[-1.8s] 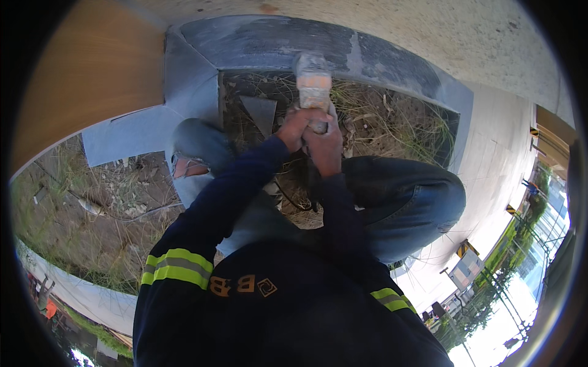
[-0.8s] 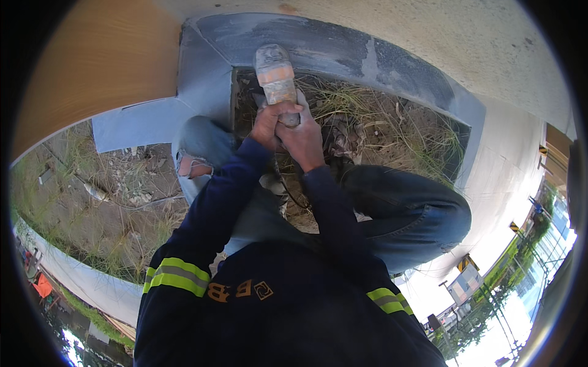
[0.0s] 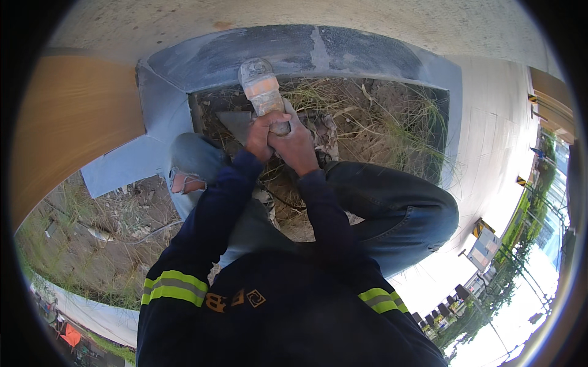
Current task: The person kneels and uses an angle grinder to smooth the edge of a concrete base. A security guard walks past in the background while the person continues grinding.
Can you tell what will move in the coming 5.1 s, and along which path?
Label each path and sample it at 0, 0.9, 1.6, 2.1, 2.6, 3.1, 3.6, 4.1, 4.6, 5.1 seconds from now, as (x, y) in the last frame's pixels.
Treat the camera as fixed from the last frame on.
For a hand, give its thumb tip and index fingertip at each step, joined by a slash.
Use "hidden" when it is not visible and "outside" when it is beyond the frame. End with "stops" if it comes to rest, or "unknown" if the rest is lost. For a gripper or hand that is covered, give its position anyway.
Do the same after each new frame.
dusty orange and grey angle grinder: (265, 95) (328, 101) (326, 99) (345, 102) (348, 100) (330, 98) (316, 96) (318, 96) (328, 99) (339, 100)
left hand: (283, 116)/(284, 108) (336, 125)/(335, 115) (335, 125)/(336, 118) (351, 128)/(349, 119) (355, 125)/(354, 117) (339, 124)/(340, 118) (332, 125)/(332, 116) (334, 124)/(334, 116) (340, 125)/(340, 117) (348, 129)/(347, 119)
right hand: (270, 132)/(289, 101) (318, 134)/(338, 113) (317, 132)/(337, 113) (333, 132)/(349, 117) (336, 129)/(354, 114) (323, 131)/(343, 111) (313, 131)/(333, 111) (316, 132)/(336, 110) (322, 131)/(340, 112) (329, 131)/(349, 113)

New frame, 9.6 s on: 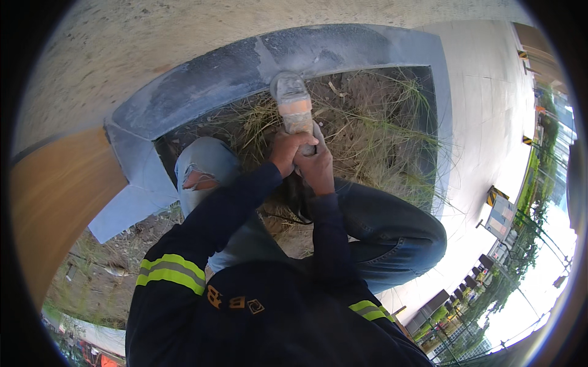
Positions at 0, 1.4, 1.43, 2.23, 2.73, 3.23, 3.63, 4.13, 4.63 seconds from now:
dusty orange and grey angle grinder: (296, 112) (291, 116) (289, 119) (316, 108) (313, 111) (306, 112) (279, 119) (301, 110) (292, 111)
left hand: (314, 140)/(313, 128) (316, 143)/(313, 130) (313, 145)/(310, 132) (327, 137)/(326, 128) (323, 139)/(323, 127) (319, 140)/(318, 129) (301, 146)/(297, 131) (316, 138)/(310, 122) (309, 137)/(310, 127)
right hand: (295, 147)/(316, 122) (295, 150)/(314, 124) (292, 153)/(311, 126) (307, 144)/(328, 120) (303, 147)/(324, 123) (298, 148)/(318, 123) (283, 155)/(300, 125) (295, 146)/(315, 119) (292, 148)/(310, 122)

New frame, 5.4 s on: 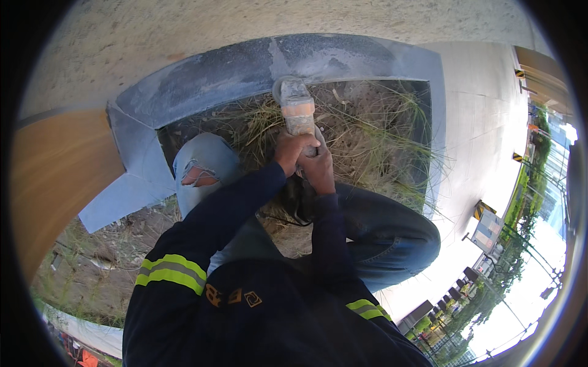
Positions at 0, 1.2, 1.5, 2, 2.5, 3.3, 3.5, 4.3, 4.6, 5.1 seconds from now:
dusty orange and grey angle grinder: (299, 115) (296, 112) (297, 114) (294, 118) (286, 116) (314, 112) (285, 117) (310, 112) (297, 114) (298, 113)

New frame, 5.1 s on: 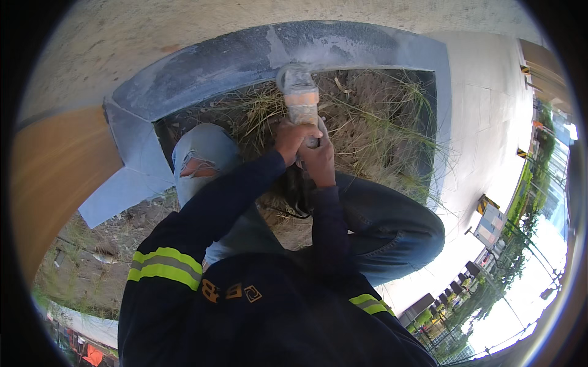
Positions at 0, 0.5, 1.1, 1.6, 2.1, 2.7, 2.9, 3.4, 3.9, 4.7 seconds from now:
dusty orange and grey angle grinder: (302, 104) (301, 105) (292, 104) (293, 105) (297, 106) (281, 107) (266, 110) (272, 109) (280, 108) (272, 112)
left hand: (319, 134)/(317, 125) (315, 134)/(314, 124) (303, 133)/(304, 126) (304, 134)/(305, 125) (307, 135)/(307, 126) (293, 134)/(295, 126) (285, 138)/(286, 128) (289, 134)/(292, 126) (297, 138)/(298, 129) (288, 137)/(289, 128)
right hand: (299, 141)/(317, 117) (294, 142)/(314, 118) (286, 143)/(305, 116) (285, 144)/(305, 117) (288, 143)/(306, 118) (276, 146)/(295, 120) (269, 149)/(287, 120) (276, 146)/(290, 121) (280, 146)/(298, 120) (273, 149)/(290, 121)

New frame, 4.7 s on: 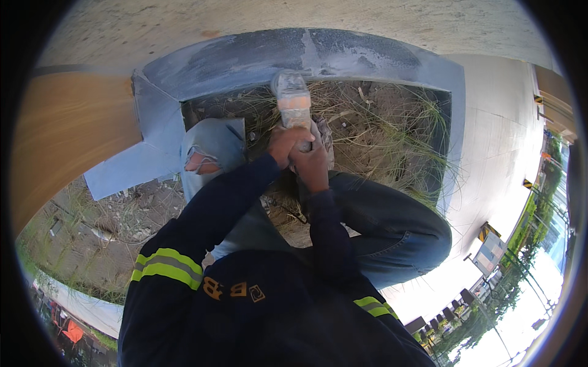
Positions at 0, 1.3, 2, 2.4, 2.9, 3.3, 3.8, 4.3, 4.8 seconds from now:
dusty orange and grey angle grinder: (294, 108) (274, 110) (302, 106) (325, 104) (325, 105) (329, 104) (323, 106) (304, 107) (295, 108)
left hand: (308, 134)/(309, 127) (290, 133)/(292, 124) (318, 131)/(316, 121) (334, 132)/(334, 123) (334, 132)/(333, 124) (335, 133)/(337, 123) (331, 134)/(332, 126) (319, 135)/(320, 125) (312, 137)/(314, 128)
right hand: (292, 144)/(310, 120) (274, 146)/(290, 118) (298, 141)/(312, 119) (313, 138)/(332, 118) (315, 137)/(334, 117) (316, 136)/(338, 117) (311, 139)/(334, 119) (299, 142)/(323, 118) (296, 144)/(317, 119)

